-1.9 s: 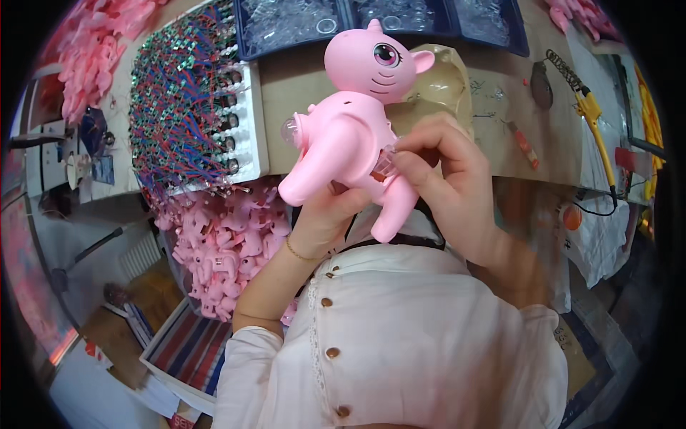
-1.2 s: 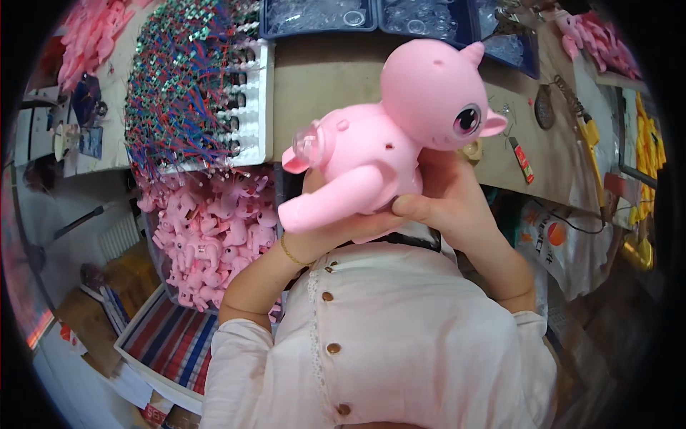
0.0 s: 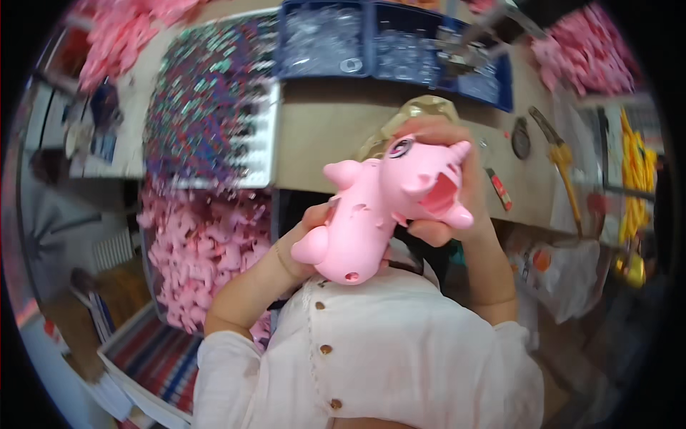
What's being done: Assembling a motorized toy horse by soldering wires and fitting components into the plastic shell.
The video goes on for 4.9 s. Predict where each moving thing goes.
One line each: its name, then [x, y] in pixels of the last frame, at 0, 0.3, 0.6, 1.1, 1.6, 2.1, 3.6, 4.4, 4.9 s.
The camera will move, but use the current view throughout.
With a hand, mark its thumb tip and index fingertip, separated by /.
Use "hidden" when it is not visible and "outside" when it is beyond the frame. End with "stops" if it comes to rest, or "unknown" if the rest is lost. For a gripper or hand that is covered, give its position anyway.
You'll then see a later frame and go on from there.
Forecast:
assembled pink toy horse: [373, 209] [330, 214] [183, 298] hidden hidden hidden hidden hidden hidden
pink horse half shell: hidden hidden hidden hidden hidden hidden hidden [418, 154] [426, 142]
orange motor gearbox: hidden hidden hidden hidden hidden hidden outside [361, 146] [436, 132]
left hand: [321, 198]/[391, 216] [308, 250]/[318, 233] [174, 302]/[180, 294] [168, 248]/[157, 255] [208, 259]/[196, 264] [169, 244]/[165, 245] outside [311, 134]/[324, 123] [399, 133]/[388, 109]
right hand: [400, 251]/[416, 132] [369, 236]/[357, 150] [371, 195]/[360, 167] [387, 204]/[379, 182] [397, 178]/[395, 171] [520, 49]/[517, 53] [597, 65]/[597, 67] [414, 177]/[417, 145] [426, 183]/[436, 170]

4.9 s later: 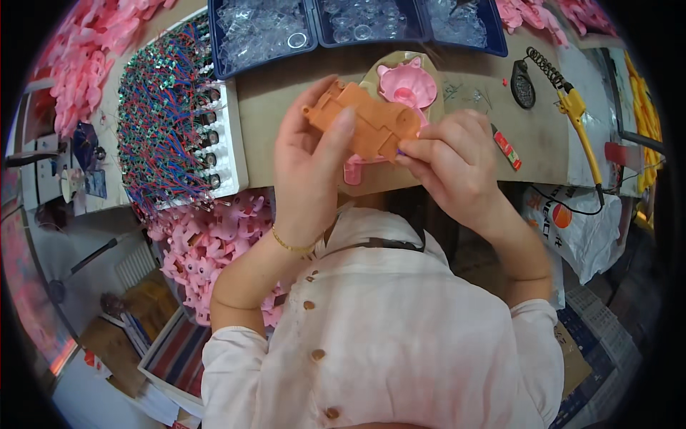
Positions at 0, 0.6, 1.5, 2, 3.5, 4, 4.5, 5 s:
orange motor gearbox: [362, 121] [392, 168] [401, 141] [380, 111] stops
wire harness with circuit board and speaker: hidden hidden hidden hidden [216, 128] [280, 177] [314, 173] [284, 114]
left hand: [349, 114]/[337, 83] [363, 200]/[353, 139] [400, 170]/[394, 130] [217, 128]/[214, 131] [197, 134]/[199, 120] [277, 195]/[268, 180] [316, 199]/[315, 184] [258, 112]/[274, 97]
right hand: [403, 163]/[409, 148] [429, 182]/[429, 131] [444, 132]/[429, 99] [481, 124]/[472, 104] [319, 176]/[309, 154] [319, 194]/[301, 150] [291, 155]/[289, 148] [288, 117]/[296, 126]

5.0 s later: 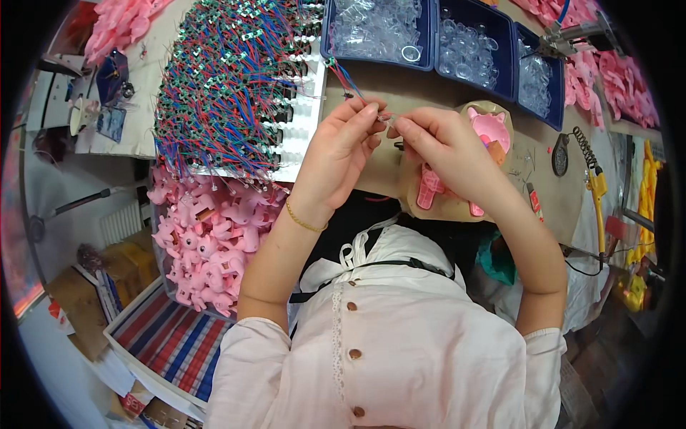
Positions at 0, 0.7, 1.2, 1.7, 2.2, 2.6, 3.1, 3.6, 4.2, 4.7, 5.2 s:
wire harness with circuit board and speaker: [388, 120] [417, 115] [407, 121] [400, 142] [374, 144] [373, 161] [405, 158] [401, 169] [400, 170] [415, 170] [412, 153]
left hand: [366, 108]/[380, 99] [362, 139]/[334, 107] [389, 140]/[382, 118] [382, 145]/[388, 130] [373, 135]/[367, 125] [367, 140]/[368, 128] [391, 158]/[382, 124] [387, 170]/[377, 124] [388, 183]/[386, 137] [402, 183]/[390, 134] [403, 165]/[384, 112]
right hand: [396, 126]/[390, 135] [415, 87]/[403, 106] [463, 85]/[419, 79] [431, 187]/[440, 147] [404, 174]/[400, 135] [414, 136]/[409, 133] [467, 191]/[470, 177] [435, 169]/[443, 153] [469, 139]/[476, 134] [428, 177]/[425, 163] [443, 173]/[442, 174]

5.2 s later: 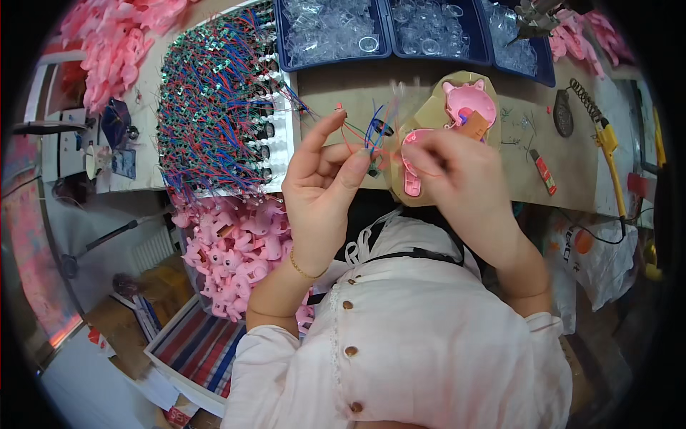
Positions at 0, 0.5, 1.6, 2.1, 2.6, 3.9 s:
wire harness with circuit board and speaker: [373, 145] [383, 153] [385, 151] [390, 169] [388, 156] [357, 175]
left hand: [362, 159]/[337, 112] [373, 169]/[346, 131] [375, 161]/[354, 125] [390, 176]/[388, 158] [381, 169]/[380, 155] [344, 184]/[353, 180]
right hand: [412, 158]/[413, 159] [410, 141]/[413, 126] [404, 145]/[400, 126] [390, 152]/[388, 145] [421, 157]/[419, 136] [352, 156]/[339, 132]

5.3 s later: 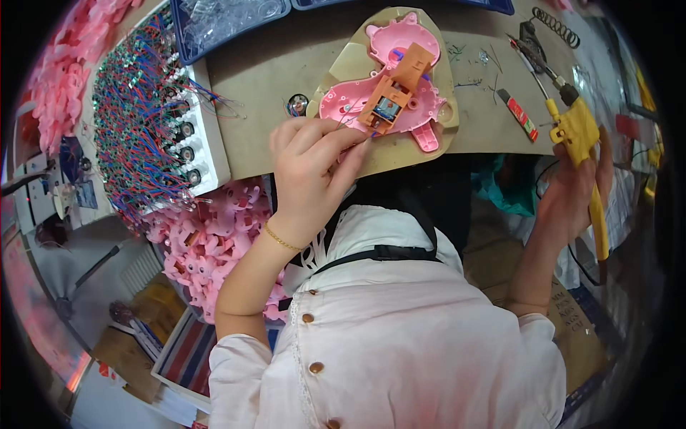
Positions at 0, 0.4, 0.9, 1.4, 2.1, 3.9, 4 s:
wire harness with circuit board and speaker: [348, 127] [346, 128] [351, 135] [350, 131] [343, 131] [331, 132] [327, 133]
yellow soldering gun: [576, 129] [534, 198] [461, 208] [452, 208] [490, 199] [510, 177] [511, 175]
left hand: [357, 143]/[354, 135] [363, 142]/[358, 140] [368, 140]/[361, 139] [367, 140]/[362, 140] [363, 145]/[359, 135] [336, 127]/[316, 93] [325, 120]/[294, 80]
right hand: [588, 156]/[598, 127] [528, 242]/[566, 185] [462, 241]/[475, 219] [471, 244]/[449, 191] [486, 244]/[512, 198] [505, 245]/[545, 192] [509, 242]/[546, 190]

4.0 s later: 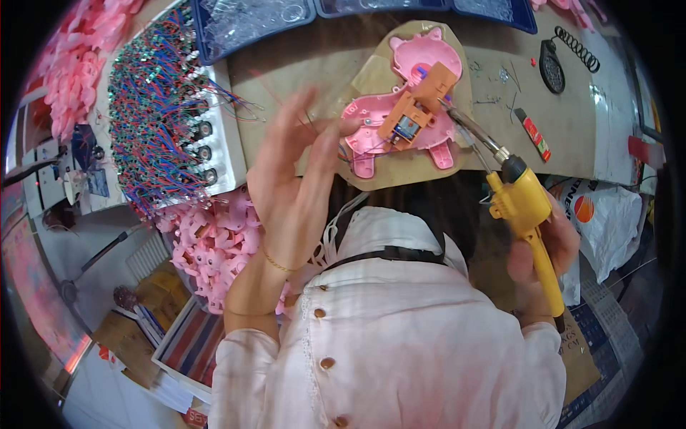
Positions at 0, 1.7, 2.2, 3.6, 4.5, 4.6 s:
orange motor gearbox: [417, 106] [417, 106] [417, 106] [391, 113] stops
wire harness with circuit board and speaker: [348, 148] [378, 143] [377, 143] hidden [324, 130] [322, 132]
yellow soldering gun: [520, 201] [488, 215] [484, 223] [535, 187] [503, 210] [501, 210]
left hand: [348, 135]/[318, 93] [385, 149]/[383, 141] [384, 151]/[383, 141] [393, 133]/[394, 127] [395, 143]/[394, 137] [397, 147]/[397, 137]
right hand: [512, 261]/[551, 216] [483, 262]/[521, 229] [474, 260]/[511, 242] [540, 243]/[558, 193] [489, 256]/[532, 219] [487, 255]/[531, 220]

